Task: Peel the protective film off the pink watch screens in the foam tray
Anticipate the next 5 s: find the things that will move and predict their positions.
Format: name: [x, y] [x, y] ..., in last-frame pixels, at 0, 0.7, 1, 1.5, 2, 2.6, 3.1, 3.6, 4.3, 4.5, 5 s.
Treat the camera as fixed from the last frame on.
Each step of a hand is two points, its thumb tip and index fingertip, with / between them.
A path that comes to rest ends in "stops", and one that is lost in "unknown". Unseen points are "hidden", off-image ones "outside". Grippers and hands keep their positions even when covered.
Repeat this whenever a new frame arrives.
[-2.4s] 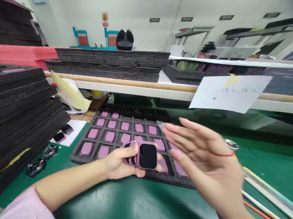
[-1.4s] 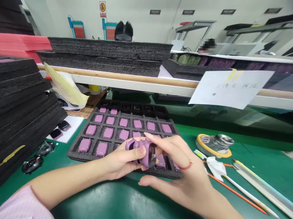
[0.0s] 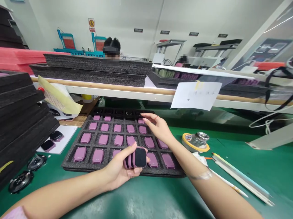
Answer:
pink smartwatch body: [140, 158] [139, 152] [140, 153] [138, 152] [139, 153] [140, 153] [139, 153] [142, 154] [153, 117] [152, 120] [150, 122]
pink smartwatch body: [131, 159] [130, 155] [130, 157] [130, 157] [129, 157] [130, 158] [133, 158] [129, 159] [130, 151] [134, 150] [138, 153]
clear protective film: hidden [139, 151] [146, 129] [135, 137] [155, 127] [155, 148] [141, 154] hidden hidden hidden hidden
left hand: [138, 141]/[145, 152] [136, 136]/[143, 148] [137, 137]/[146, 147] [134, 138]/[144, 148] [136, 139]/[146, 148] [136, 138]/[146, 149] [139, 142]/[147, 153] [136, 137]/[144, 156] [134, 139]/[138, 149] [134, 135]/[143, 146] [136, 137]/[142, 150]
right hand: [143, 118]/[141, 116] [142, 146]/[144, 149] [152, 142]/[154, 137] [136, 165]/[133, 139] [163, 137]/[163, 131] [161, 155]/[157, 146] [145, 169]/[140, 167] [138, 166]/[142, 145] [151, 116]/[151, 113] [152, 116]/[150, 117] [139, 157]/[142, 158]

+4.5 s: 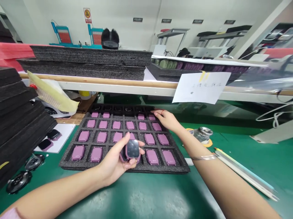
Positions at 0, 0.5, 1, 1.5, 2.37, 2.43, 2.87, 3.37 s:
pink smartwatch body: [133, 149] [137, 152] [138, 155] [138, 156] [141, 161] [141, 158] [140, 155] [129, 116]
pink smartwatch body: [125, 155] [125, 158] [124, 160] [124, 160] [125, 154] [126, 159] [126, 160] [130, 171]
clear protective film: hidden [136, 152] [134, 132] [147, 118] hidden hidden hidden hidden
left hand: [133, 133]/[142, 144] [134, 135]/[141, 149] [130, 135]/[148, 148] [130, 135]/[148, 151] [137, 143]/[142, 156] [135, 140]/[143, 155] [136, 136]/[142, 152] [134, 135]/[141, 177]
right hand: [152, 112]/[150, 112] [137, 157]/[141, 158] [136, 168]/[139, 137] [153, 149]/[158, 123] [134, 166]/[134, 145] [135, 166]/[135, 146] [140, 155]/[137, 138] [127, 113]/[128, 109]

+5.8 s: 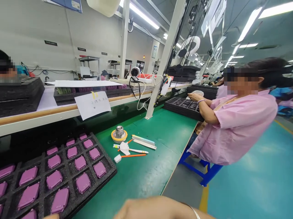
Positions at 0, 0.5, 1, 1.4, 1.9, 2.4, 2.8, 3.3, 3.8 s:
pink smartwatch body: hidden hidden outside [50, 207] [52, 192] [45, 197] [38, 199] [37, 198] [35, 199]
clear protective film: hidden hidden hidden hidden [62, 187] [70, 165] [46, 177] [44, 176] [44, 195]

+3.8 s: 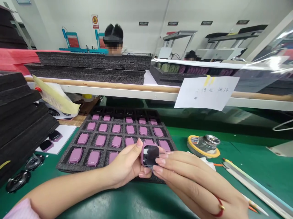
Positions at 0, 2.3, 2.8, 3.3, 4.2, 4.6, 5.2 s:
pink smartwatch body: [150, 156] [117, 115] [116, 119] stops
left hand: [147, 138]/[162, 156] [157, 178]/[152, 179] unknown
right hand: [177, 178]/[159, 170] [117, 114]/[117, 113] [120, 101]/[122, 99] unknown

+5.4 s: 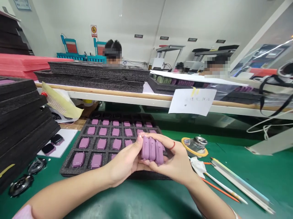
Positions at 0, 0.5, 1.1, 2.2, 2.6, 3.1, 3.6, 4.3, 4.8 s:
stack of three pink watches: [152, 150] [151, 160] [151, 160] [151, 160] [149, 160] [149, 161] [151, 162] [153, 159] [150, 160]
left hand: [146, 133]/[161, 146] [155, 144]/[157, 162] [169, 191]/[168, 151] [163, 163]/[158, 160] [164, 178]/[159, 158] [161, 175]/[161, 151] [160, 171]/[162, 149] [160, 171]/[158, 153] [160, 171]/[163, 156]
right hand: [143, 157]/[142, 136] [138, 167]/[138, 144] [137, 172]/[140, 146] [138, 169]/[139, 148] [139, 169]/[138, 150] [169, 144]/[146, 126] [141, 171]/[141, 128] [142, 166]/[159, 124] [140, 166]/[156, 129]

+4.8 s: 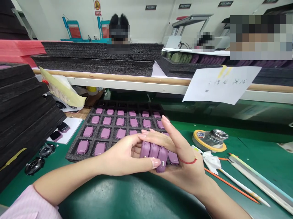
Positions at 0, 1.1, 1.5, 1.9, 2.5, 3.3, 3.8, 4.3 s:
stack of three pink watches: [154, 155] [152, 158] [144, 147] [145, 147] [142, 147] [142, 147] [140, 146] [146, 145]
clear protective film: hidden hidden hidden [167, 136] [142, 125] [146, 148] hidden hidden
left hand: [165, 168]/[170, 150] [162, 168]/[170, 145] [153, 133]/[160, 142] [147, 129]/[156, 139] [142, 126]/[155, 145] [141, 128]/[154, 139] [147, 132]/[149, 144] [150, 132]/[147, 142]
right hand: [142, 160]/[163, 120] [141, 164]/[147, 117] [140, 157]/[143, 126] [167, 134]/[171, 139] [141, 160]/[144, 131] [175, 170]/[154, 159] [143, 154]/[143, 133] [153, 148]/[152, 130]

